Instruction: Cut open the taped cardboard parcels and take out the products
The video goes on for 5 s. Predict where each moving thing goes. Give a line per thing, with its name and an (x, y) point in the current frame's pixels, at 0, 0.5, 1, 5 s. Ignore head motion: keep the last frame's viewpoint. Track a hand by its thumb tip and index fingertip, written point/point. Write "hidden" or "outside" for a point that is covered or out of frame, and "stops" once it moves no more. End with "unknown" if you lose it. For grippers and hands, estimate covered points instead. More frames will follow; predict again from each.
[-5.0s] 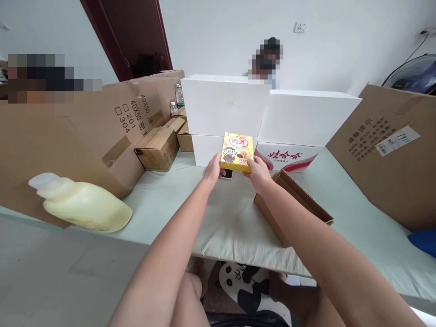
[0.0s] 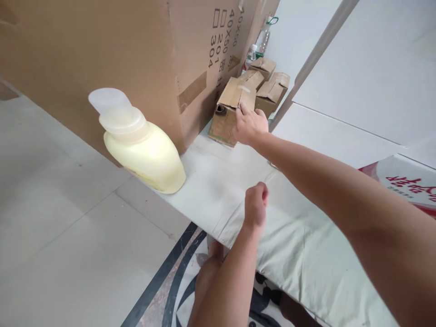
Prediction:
cardboard box with green print: (232, 109) (322, 225) (347, 241) (420, 289)
left hand: (262, 179)/(260, 201) (276, 190)/(273, 175) (353, 220)/(336, 204) (388, 272)/(363, 237)
right hand: (234, 128)/(233, 114) (390, 274)/(395, 250) (400, 280)/(390, 265) unknown

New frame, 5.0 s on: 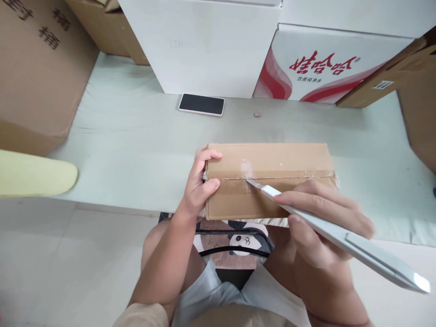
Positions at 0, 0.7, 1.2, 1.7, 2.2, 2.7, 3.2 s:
cardboard box with green print: (268, 180) (268, 179) (274, 181) (263, 180) (266, 187) (262, 202) (276, 201)
left hand: (220, 184)/(219, 157) (221, 184)/(219, 158) (212, 185)/(213, 149) (211, 183)/(203, 149) (193, 165)/(194, 163) (222, 216)/(235, 194) (207, 215)/(215, 195)

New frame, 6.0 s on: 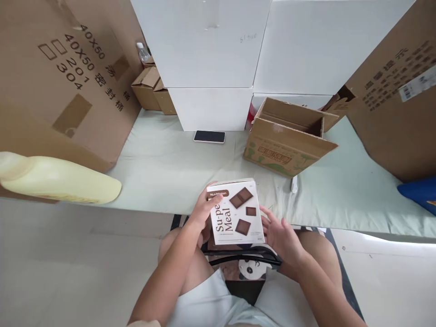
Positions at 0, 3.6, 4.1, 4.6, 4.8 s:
cardboard box with green print: (287, 138) hidden (368, 149) (352, 138) (349, 130)
white chocolate biscuit box: (235, 213) (289, 111) stops
left hand: (227, 194)/(220, 181) (228, 166)/(217, 174) stops

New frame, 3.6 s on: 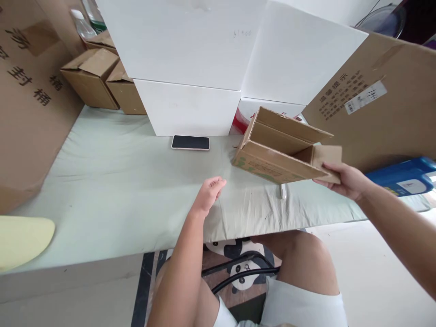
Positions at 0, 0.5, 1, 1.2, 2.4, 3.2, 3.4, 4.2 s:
cardboard box with green print: hidden (339, 154) (324, 145) (321, 138) (304, 125) stops
small narrow taped cardboard box: (127, 89) (127, 89) (127, 89) (127, 89) (127, 89) (76, 134) (66, 180) (251, 176)
left hand: (228, 182)/(214, 191) (231, 180)/(217, 188) (229, 179)/(215, 188) (228, 180)/(214, 188) (221, 179)/(209, 190) (155, 184)/(155, 206) (115, 198)/(124, 208) (205, 165)/(204, 173)

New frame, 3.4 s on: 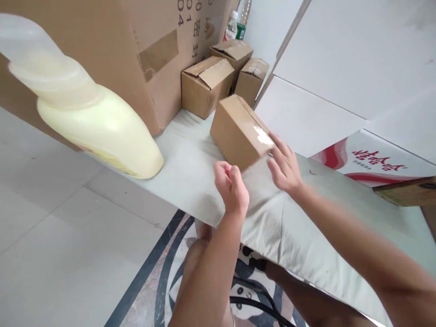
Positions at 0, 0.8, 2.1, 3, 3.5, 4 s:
white utility knife: (382, 241) (382, 241) outside outside outside outside
small narrow taped cardboard box: (240, 132) (405, 219) outside outside outside outside
left hand: (232, 162)/(230, 173) (308, 174)/(300, 181) (339, 232)/(335, 211) (327, 222)/(319, 201) stops
right hand: (267, 158)/(260, 141) (372, 236)/(355, 228) outside outside outside outside

